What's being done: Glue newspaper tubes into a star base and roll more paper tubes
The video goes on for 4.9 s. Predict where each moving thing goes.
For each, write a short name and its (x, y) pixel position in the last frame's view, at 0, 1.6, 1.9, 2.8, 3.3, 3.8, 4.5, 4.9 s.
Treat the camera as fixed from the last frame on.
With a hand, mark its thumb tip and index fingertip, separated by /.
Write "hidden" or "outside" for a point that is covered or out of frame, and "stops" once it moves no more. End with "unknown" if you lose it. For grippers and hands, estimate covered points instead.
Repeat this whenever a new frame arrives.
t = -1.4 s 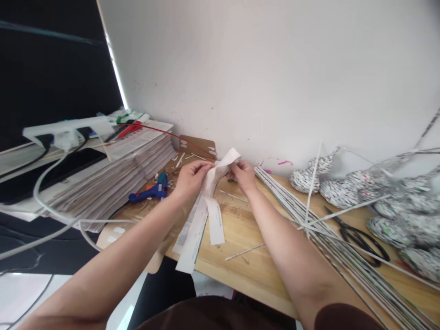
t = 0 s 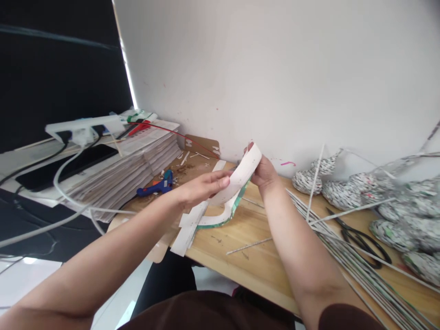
long white paper strip with green printed edge: (234, 188) (227, 232) (277, 238) (267, 306) (200, 272) (187, 258) (214, 229) (219, 229)
left hand: (231, 179)/(240, 179) (127, 291)/(123, 296) (125, 281)/(123, 292) (161, 307)/(175, 290) (174, 242)/(176, 237) (194, 196)/(196, 193) (228, 169)/(231, 169) (233, 172)/(233, 172)
right hand: (249, 142)/(248, 154) (308, 175)/(297, 176) (344, 191)/(352, 189) (299, 238)/(289, 242) (227, 295)/(224, 300) (229, 304)/(228, 301) outside outside

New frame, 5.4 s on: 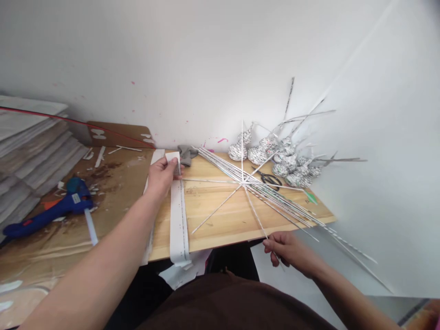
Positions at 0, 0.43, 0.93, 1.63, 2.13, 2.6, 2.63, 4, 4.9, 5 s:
long white paper strip with green printed edge: (179, 215) (178, 217) (178, 215) (177, 216) (177, 215) (177, 214) (177, 214) (180, 236) (170, 221) (169, 221)
paper tube star base: (243, 183) (243, 183) (244, 184) (258, 182) (266, 161) (258, 166) (258, 166) (255, 172) stops
left hand: (178, 159)/(179, 160) (179, 160)/(180, 161) (181, 159)/(181, 161) (182, 160)/(182, 161) (182, 159)/(182, 162) (181, 158)/(181, 160) (181, 158)/(181, 160) (201, 171)/(201, 177) (172, 153)/(175, 157) (168, 155)/(171, 158)
right hand: (263, 239)/(268, 252) (266, 181)/(264, 183) (256, 161)/(253, 163) (247, 164)/(251, 163) (264, 140)/(269, 142) (261, 146)/(266, 146) (262, 146)/(267, 145) (98, 225)/(95, 229) (189, 143)/(187, 145) (186, 154)/(188, 151)

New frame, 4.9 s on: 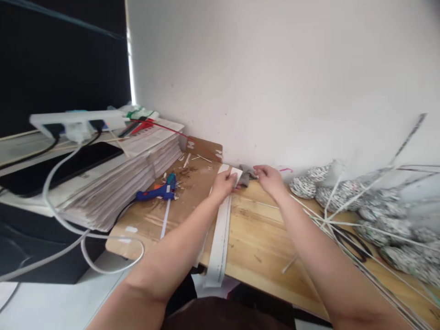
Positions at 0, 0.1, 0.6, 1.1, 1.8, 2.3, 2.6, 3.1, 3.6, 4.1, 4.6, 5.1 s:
long white paper strip with green printed edge: (221, 234) (220, 233) (219, 230) (219, 231) (220, 228) (222, 228) (221, 228) (223, 231) (227, 235) (231, 233) stops
small grey cloth: (247, 176) (245, 177) (238, 178) (241, 183) (250, 167) (245, 179) (246, 181) (245, 182) (242, 178) stops
left hand: (238, 173)/(239, 177) (235, 173)/(236, 176) (233, 169)/(233, 174) (233, 169)/(235, 173) (233, 169)/(235, 173) (239, 173)/(240, 178) (236, 173)/(239, 177) (240, 178)/(244, 181) (250, 189)/(254, 190) (257, 194)/(257, 197) (259, 193)/(257, 198) (261, 195)/(258, 198)
right hand: (255, 167)/(251, 168) (248, 175)/(249, 172) (242, 176)/(242, 180) (242, 181)/(248, 176) (250, 169)/(253, 165) (243, 180)/(244, 184) (247, 176)/(247, 178) (240, 184)/(244, 172) (261, 185)/(258, 194) (259, 190)/(253, 194) stops

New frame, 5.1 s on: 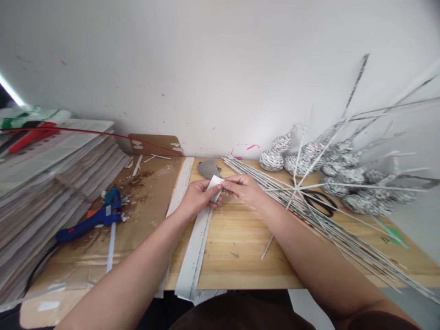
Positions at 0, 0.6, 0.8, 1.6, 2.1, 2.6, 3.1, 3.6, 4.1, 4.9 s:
left hand: (224, 185)/(224, 188) (224, 185)/(224, 189) (225, 185)/(224, 189) (222, 184)/(223, 187) (225, 187)/(226, 190) (223, 186)/(224, 189) (223, 184)/(224, 188) (224, 186)/(224, 189) (224, 186)/(225, 185) (229, 194)/(228, 190)
right hand: (221, 183)/(218, 185) (222, 181)/(219, 186) (222, 182)/(219, 186) (228, 173)/(223, 181) (223, 181)/(221, 186) (222, 184)/(219, 187) (224, 183)/(219, 185) (223, 181)/(219, 186) (224, 179)/(221, 181) (222, 177)/(226, 184)

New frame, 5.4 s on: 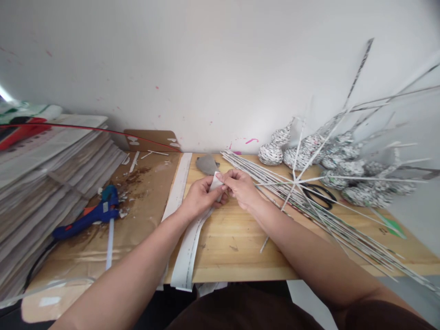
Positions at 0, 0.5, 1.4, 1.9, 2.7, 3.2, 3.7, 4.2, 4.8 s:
long white paper strip with green printed edge: (191, 233) (192, 234) (193, 236) (190, 236) (204, 235) (206, 233) stops
left hand: (229, 188)/(227, 188) (226, 183)/(226, 187) (229, 189)/(228, 187) (229, 189)/(228, 192) (227, 199)/(230, 192) (226, 186)/(227, 189) (223, 184)/(226, 186) (225, 184)/(225, 187) (227, 186)/(227, 189)
right hand: (217, 173)/(228, 182) (218, 177)/(219, 180) (218, 174)/(223, 181) (217, 175)/(226, 183) (225, 168)/(231, 175) (216, 179)/(220, 182) (219, 176)/(219, 182) (220, 176)/(223, 184) (217, 175)/(222, 183)

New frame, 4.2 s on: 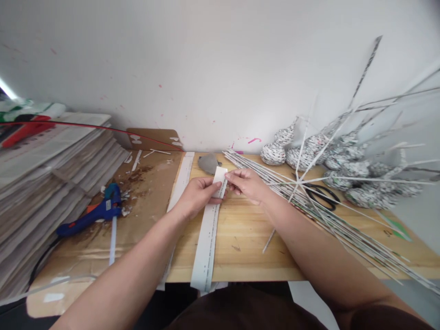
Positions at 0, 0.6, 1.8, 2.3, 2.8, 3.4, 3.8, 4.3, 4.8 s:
left hand: (228, 183)/(228, 187) (230, 185)/(230, 188) (227, 183)/(227, 185) (227, 184)/(228, 186) (226, 190)/(228, 190) (230, 185)/(229, 190) (232, 187)/(231, 192) (233, 190)/(231, 192) (233, 188)/(234, 195)

